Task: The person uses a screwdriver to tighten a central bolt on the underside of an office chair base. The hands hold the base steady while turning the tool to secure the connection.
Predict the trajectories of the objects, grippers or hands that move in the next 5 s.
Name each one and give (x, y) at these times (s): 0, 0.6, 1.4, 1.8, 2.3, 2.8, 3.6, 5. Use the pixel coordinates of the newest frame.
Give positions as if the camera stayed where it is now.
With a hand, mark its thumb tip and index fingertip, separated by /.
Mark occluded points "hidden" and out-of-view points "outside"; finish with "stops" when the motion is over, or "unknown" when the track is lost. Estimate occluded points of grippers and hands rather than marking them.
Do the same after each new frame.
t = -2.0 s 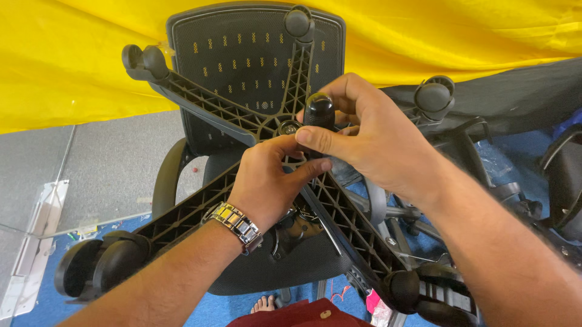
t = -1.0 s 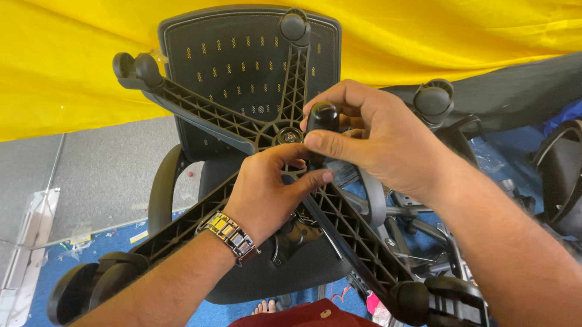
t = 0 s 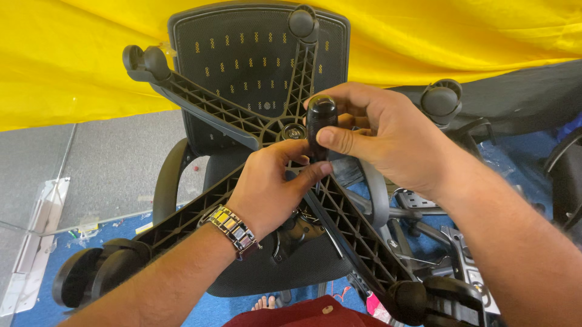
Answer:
black-handled screwdriver: (320, 129) (323, 128) (324, 125) (326, 126) (326, 126) (329, 125) (329, 127) (333, 124)
right hand: (318, 140)/(308, 110) (317, 138)/(308, 104) (320, 134)/(309, 105) (319, 138)/(318, 109) (321, 139)/(315, 111) (328, 137)/(319, 104) (315, 146)/(321, 121) (323, 133)/(320, 108)

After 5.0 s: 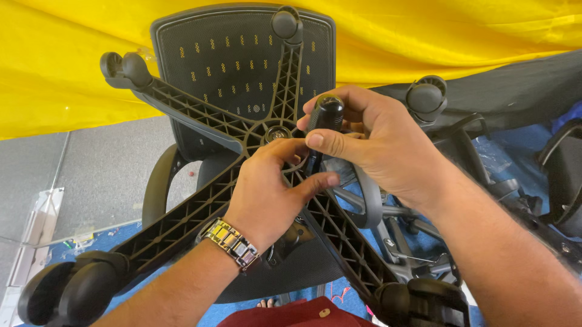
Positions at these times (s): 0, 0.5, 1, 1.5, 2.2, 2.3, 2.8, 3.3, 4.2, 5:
left hand: (332, 176)/(309, 152) (317, 169)/(309, 151) (319, 167)/(306, 150) (321, 171)/(305, 151) (320, 169)/(312, 153) (322, 168)/(313, 149) (322, 168)/(313, 145) (326, 173)/(310, 148) (329, 179)/(311, 157) (324, 174)/(316, 149)
right hand: (311, 139)/(307, 114) (315, 138)/(302, 113) (311, 145)/(302, 111) (309, 154)/(304, 119) (323, 134)/(309, 95) (320, 134)/(306, 102) (317, 137)/(309, 109) (309, 139)/(312, 115) (313, 140)/(319, 120) (309, 142)/(313, 114)

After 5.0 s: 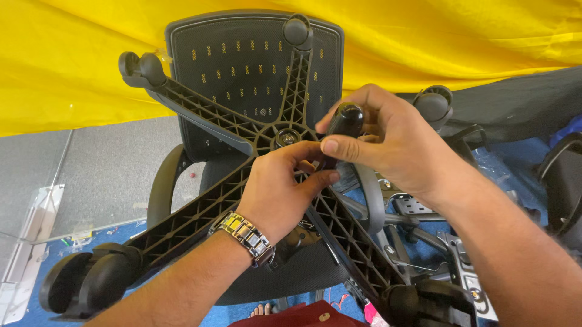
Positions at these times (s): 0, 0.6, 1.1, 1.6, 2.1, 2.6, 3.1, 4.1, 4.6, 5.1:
right hand: (324, 143)/(327, 116) (332, 142)/(321, 115) (328, 142)/(324, 124) (322, 155)/(326, 133) (330, 143)/(323, 104) (335, 152)/(323, 125) (323, 152)/(331, 124) (326, 148)/(334, 125) (331, 146)/(325, 117) (329, 143)/(316, 114)

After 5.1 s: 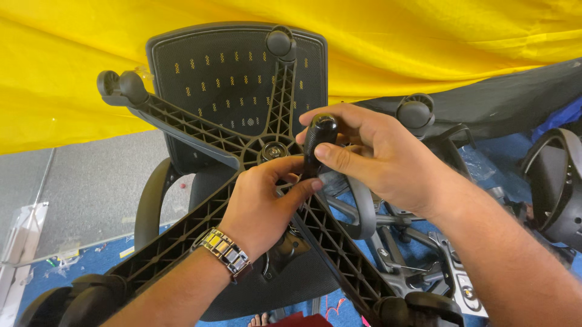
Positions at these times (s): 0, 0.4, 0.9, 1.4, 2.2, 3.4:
right hand: (315, 154)/(302, 124) (316, 150)/(301, 119) (310, 155)/(296, 126) (309, 155)/(296, 129) (309, 160)/(298, 123) (308, 164)/(313, 131)

